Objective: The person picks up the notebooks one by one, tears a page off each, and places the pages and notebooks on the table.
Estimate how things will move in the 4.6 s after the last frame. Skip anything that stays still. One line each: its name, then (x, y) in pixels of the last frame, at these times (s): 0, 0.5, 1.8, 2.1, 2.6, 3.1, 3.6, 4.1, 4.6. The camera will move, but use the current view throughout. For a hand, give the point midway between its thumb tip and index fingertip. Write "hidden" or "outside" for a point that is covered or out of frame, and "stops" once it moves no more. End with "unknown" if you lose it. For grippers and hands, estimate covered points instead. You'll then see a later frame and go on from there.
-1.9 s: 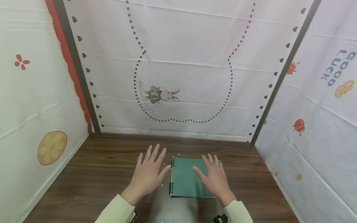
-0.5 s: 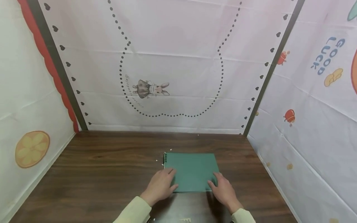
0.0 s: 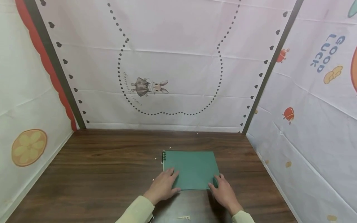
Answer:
left hand: (172, 179) (174, 180) (171, 172) (170, 172) (169, 172) (169, 171) (170, 171) (168, 169) (164, 171)
right hand: (204, 178) (206, 177) (216, 168) (208, 170) (203, 174) stops

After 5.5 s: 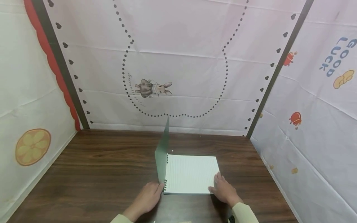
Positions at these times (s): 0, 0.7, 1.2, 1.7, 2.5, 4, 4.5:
green spiral notebook: (187, 172) (171, 170) (167, 171) (165, 173) stops
left hand: (156, 185) (152, 189) (150, 190) (147, 193) (149, 186) (154, 173) (154, 173)

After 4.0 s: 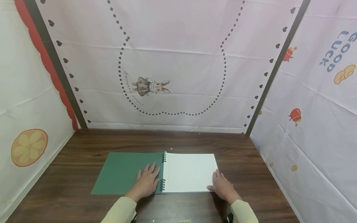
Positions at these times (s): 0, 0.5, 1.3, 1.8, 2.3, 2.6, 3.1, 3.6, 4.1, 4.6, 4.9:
right hand: (204, 179) (204, 179) (192, 180) (183, 180) (179, 181) (181, 181) (182, 183) (187, 180) (193, 177) (198, 177) (198, 177)

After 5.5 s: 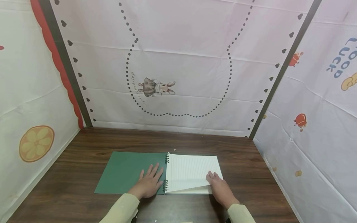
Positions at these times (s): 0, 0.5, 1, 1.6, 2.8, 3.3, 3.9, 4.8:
right hand: (201, 178) (202, 178) (204, 178) (218, 169) (211, 173) (212, 174) (213, 175) (215, 176)

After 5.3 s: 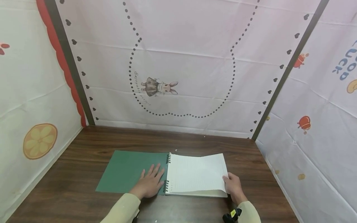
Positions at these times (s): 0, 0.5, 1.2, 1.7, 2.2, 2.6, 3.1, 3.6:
white lined notebook page: (197, 173) (199, 170) (191, 172) (182, 178) (174, 184) (170, 186) (169, 189) (168, 190)
left hand: (157, 174) (158, 174) (157, 170) (148, 173) (139, 178) (137, 180) (134, 183) (135, 185)
right hand: (216, 175) (216, 173) (209, 172) (201, 180) (196, 184) (194, 188) (192, 190) (190, 192)

